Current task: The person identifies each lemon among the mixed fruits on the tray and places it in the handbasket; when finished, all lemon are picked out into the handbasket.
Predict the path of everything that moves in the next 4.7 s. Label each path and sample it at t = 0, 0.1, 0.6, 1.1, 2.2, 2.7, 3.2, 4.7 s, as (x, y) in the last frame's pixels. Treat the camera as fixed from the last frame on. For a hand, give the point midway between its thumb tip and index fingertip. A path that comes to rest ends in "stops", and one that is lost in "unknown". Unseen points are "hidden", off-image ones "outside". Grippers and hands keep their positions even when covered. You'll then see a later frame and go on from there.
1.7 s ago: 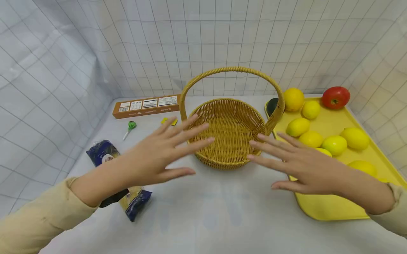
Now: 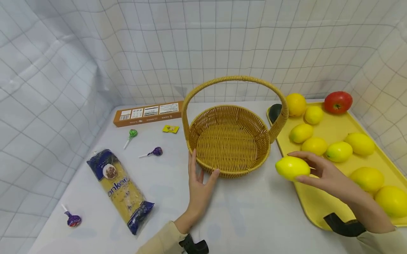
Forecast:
yellow lemon: (293, 168) (277, 161) (214, 145) (205, 152) (196, 141) stops
yellow lemon: (392, 201) (392, 201) (392, 201) (392, 201) hidden (389, 200) (371, 184) (203, 157)
right hand: (285, 163) (269, 157) (209, 141) (200, 148) (331, 146) (381, 183) (363, 172) (208, 151)

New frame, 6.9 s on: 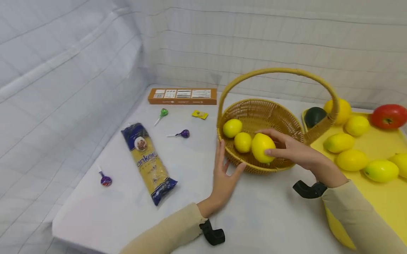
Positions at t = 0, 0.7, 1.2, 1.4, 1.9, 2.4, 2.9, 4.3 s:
yellow lemon: (263, 148) (246, 153) (243, 142) stops
greenish-yellow lemon: (381, 171) (381, 171) (381, 171) (381, 171) (381, 171) (383, 176) (331, 164) (250, 155)
right hand: (255, 143) (237, 150) (265, 150) (322, 153) (389, 161) (365, 172) (318, 162) (270, 151)

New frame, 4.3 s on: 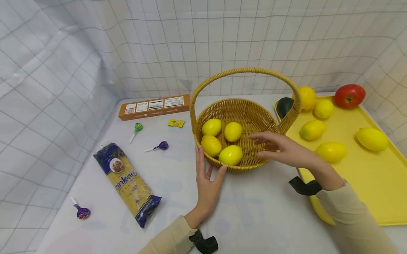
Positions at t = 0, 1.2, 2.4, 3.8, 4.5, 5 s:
yellow lemon: (331, 152) (294, 157) (260, 138) stops
yellow lemon: (313, 130) (313, 130) (313, 130) (291, 146) (235, 155) (239, 153)
right hand: (248, 147) (287, 155) (251, 153) (283, 142) (227, 153) (265, 144)

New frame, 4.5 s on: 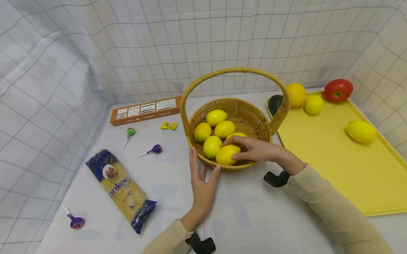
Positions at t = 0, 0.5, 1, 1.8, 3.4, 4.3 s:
yellow lemon: (362, 131) (362, 131) (362, 131) (305, 147) (250, 147) (250, 147)
right hand: (221, 153) (257, 142) (361, 125) (299, 144) (314, 90) unknown

